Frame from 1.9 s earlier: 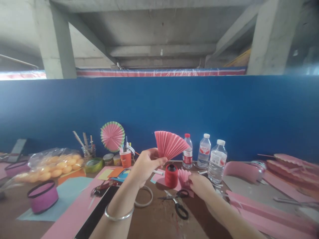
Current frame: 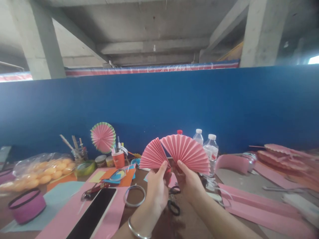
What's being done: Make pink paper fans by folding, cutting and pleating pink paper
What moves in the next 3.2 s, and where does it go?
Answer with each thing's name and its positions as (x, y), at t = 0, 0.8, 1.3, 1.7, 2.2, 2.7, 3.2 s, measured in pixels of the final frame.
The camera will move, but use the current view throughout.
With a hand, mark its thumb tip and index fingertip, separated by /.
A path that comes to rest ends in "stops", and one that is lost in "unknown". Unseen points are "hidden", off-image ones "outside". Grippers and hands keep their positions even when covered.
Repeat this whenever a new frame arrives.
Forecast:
small pink pleated paper fan: (154, 155) (156, 156) (157, 156) (157, 156) (157, 156) (158, 156) (160, 160)
left hand: (168, 161)/(164, 161) (172, 164)/(169, 165) (171, 164)/(170, 164) (171, 164)/(169, 164) (171, 164)/(169, 166) (172, 165)/(169, 165) (172, 169)/(170, 167)
right hand: (178, 162)/(177, 161) (174, 167)/(173, 167) (174, 166)/(174, 165) (174, 166)/(174, 166) (173, 166)/(172, 167) unknown

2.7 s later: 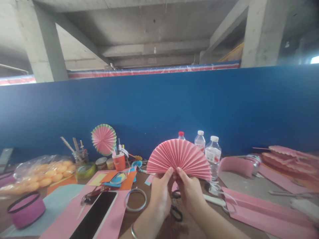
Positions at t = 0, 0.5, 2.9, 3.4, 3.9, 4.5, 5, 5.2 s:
small pink pleated paper fan: (160, 160) (162, 164) (179, 191) stops
wide pink pleated paper fan: (190, 159) (191, 160) (201, 219) stops
thin white tape roll: (136, 200) (136, 200) (158, 190) (158, 192) (151, 195) (150, 194) (145, 187) (150, 194)
left hand: (174, 168)/(171, 169) (174, 172)/(172, 171) (155, 205)/(160, 207) (157, 207)/(160, 207) (154, 202)/(155, 201) (157, 207)/(157, 211) (153, 199)/(154, 214) (152, 197)/(153, 214)

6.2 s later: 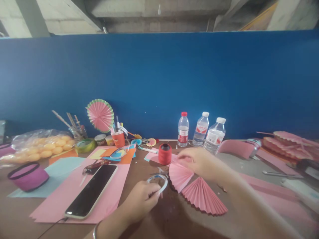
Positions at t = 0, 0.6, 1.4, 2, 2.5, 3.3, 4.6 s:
small pink pleated paper fan: (180, 175) (180, 175) (180, 175) (191, 175) (198, 165) (200, 134) (237, 135)
thin white tape roll: (157, 184) (151, 176) (156, 178) (161, 180) stops
white strip of tape backing: (170, 167) (182, 154) (200, 133) hidden hidden (192, 139) (193, 144)
left hand: (157, 194)/(159, 203) (153, 183)/(154, 193) unknown
right hand: (183, 162)/(179, 166) (160, 182)/(156, 183) (200, 135)/(200, 133) (237, 126)/(240, 106) (250, 122)/(251, 115) (198, 142)/(198, 146) (198, 141)/(201, 148)

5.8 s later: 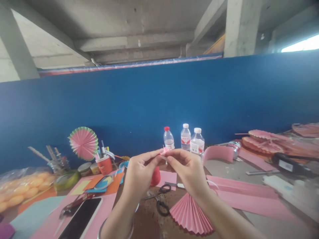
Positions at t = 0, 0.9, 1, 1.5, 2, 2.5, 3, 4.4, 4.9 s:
small pink pleated paper fan: (165, 153) (160, 154) (158, 156) (157, 158) (156, 156) (153, 161) (148, 160) (154, 162) (163, 157)
white strip of tape backing: (166, 158) (159, 156) (158, 156) (157, 158) (158, 160) (154, 163) (149, 161) (153, 160) hidden
left hand: (161, 156)/(162, 150) (151, 151)/(147, 143) (151, 151)/(146, 143) (149, 150)/(142, 145) (153, 154)/(153, 155) (147, 152)/(145, 158) (139, 148)/(139, 155) (145, 157)/(146, 152) (159, 160)/(166, 159)
right hand: (166, 158)/(164, 156) (166, 158)/(168, 161) (165, 159)/(167, 162) (162, 160)/(171, 166) (162, 162)/(166, 166) (160, 166)/(165, 171) (159, 167)/(164, 169) (162, 167)/(161, 168) (171, 164)/(162, 163)

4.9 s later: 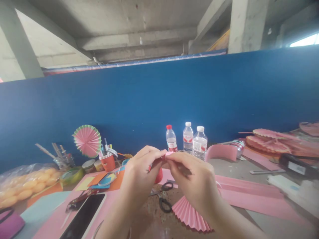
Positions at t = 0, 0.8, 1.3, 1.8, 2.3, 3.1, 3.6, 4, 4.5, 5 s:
small pink pleated paper fan: (165, 154) (169, 155) (169, 156) (162, 151) (133, 148) (159, 163) (159, 163) (156, 164) (153, 163) (140, 158)
wide pink pleated paper fan: (190, 216) (190, 216) (190, 216) (190, 216) (190, 216) (190, 216) (190, 216) (190, 216) (190, 216) (195, 210)
white strip of tape backing: hidden hidden hidden (173, 149) (167, 146) (179, 182) (177, 191) stops
left hand: (161, 157)/(169, 157) (165, 161)/(173, 159) (165, 161)/(173, 159) (153, 150)/(154, 147) (113, 140)/(114, 140) (149, 145)/(149, 144) (149, 144)/(149, 143) (148, 144)/(147, 142) (144, 143)/(144, 143) (131, 141)/(131, 139)
right hand: (174, 161)/(164, 161) (173, 162)/(168, 164) (174, 162)/(170, 164) (184, 148)/(185, 151) (185, 147)/(186, 149) (172, 163)/(171, 154) (174, 163)/(171, 162) (170, 166)/(171, 168) (164, 175)/(168, 159) (187, 194)/(188, 186)

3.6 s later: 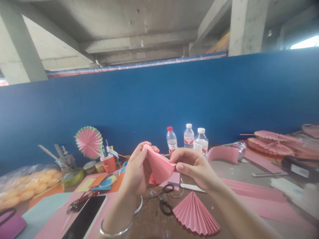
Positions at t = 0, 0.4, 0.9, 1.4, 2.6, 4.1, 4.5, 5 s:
small pink pleated paper fan: (159, 165) (157, 166) (154, 165) (142, 159) (149, 176) (163, 167) (163, 169) (161, 173)
wide pink pleated paper fan: (195, 214) (195, 214) (195, 214) (196, 213) (182, 182) (179, 167) (178, 169) (180, 170)
left hand: (150, 146)/(150, 145) (149, 146)/(148, 144) (145, 145)/(145, 145) (133, 143)/(133, 141) (144, 147)/(148, 146) (164, 169)/(168, 165) (164, 170)/(168, 165) (167, 168)/(171, 165)
right hand: (175, 165)/(172, 164) (171, 167)/(172, 169) (165, 177)/(169, 161) (188, 197)/(189, 189) (182, 154)/(184, 151) (180, 171)/(176, 175) (180, 172)/(173, 175) (176, 168)/(167, 167)

